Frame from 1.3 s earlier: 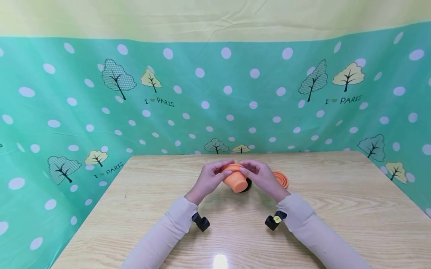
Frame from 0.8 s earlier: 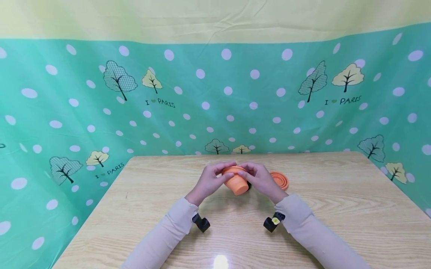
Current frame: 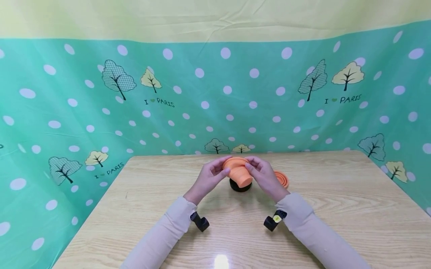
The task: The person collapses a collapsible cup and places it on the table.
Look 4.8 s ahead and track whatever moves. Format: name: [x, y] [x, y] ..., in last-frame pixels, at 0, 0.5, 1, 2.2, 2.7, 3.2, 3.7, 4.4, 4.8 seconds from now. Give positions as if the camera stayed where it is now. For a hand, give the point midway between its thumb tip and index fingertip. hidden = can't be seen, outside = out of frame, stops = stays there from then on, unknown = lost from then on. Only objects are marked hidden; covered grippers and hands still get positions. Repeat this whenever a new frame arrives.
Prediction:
right hand: [241, 163] [242, 163] [235, 169] [239, 165] [240, 165] [240, 166] [237, 167] [235, 170] [234, 171]

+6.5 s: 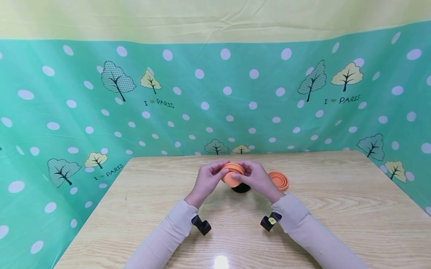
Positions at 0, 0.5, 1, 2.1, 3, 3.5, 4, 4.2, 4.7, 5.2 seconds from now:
orange collapsible cup: [232, 174] [234, 172] [235, 170] [235, 179] [234, 169] [233, 174] [234, 177] [234, 174] [236, 166] [235, 168]
right hand: [229, 171] [233, 171] [235, 168] [231, 174] [236, 164] [232, 169] [231, 173] [232, 171] [237, 163] [237, 163]

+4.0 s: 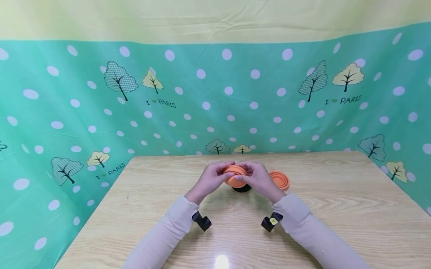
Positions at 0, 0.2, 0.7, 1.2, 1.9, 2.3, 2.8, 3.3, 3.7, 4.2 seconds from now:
orange collapsible cup: [235, 176] [235, 173] [237, 166] [236, 167] [236, 174] [236, 171] [237, 167] [238, 168] [238, 169] [239, 173]
left hand: [233, 169] [232, 165] [231, 160] [231, 161] [233, 166] [230, 161] [230, 159] [230, 160] [232, 163] [232, 169]
right hand: [232, 173] [233, 170] [238, 162] [238, 162] [233, 170] [236, 167] [238, 163] [238, 163] [239, 164] [239, 169]

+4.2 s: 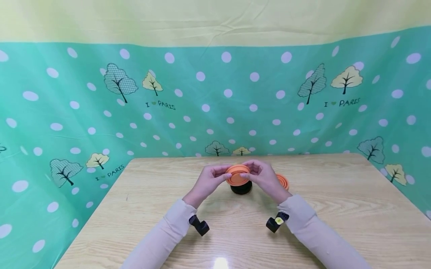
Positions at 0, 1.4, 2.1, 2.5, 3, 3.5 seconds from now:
orange collapsible cup: [238, 175] [235, 171] [234, 175] [230, 178] [214, 177] [212, 183]
left hand: [231, 171] [226, 169] [229, 173] [225, 175] [210, 175] [209, 180]
right hand: [238, 171] [237, 166] [236, 173] [237, 176] [264, 170] [281, 169]

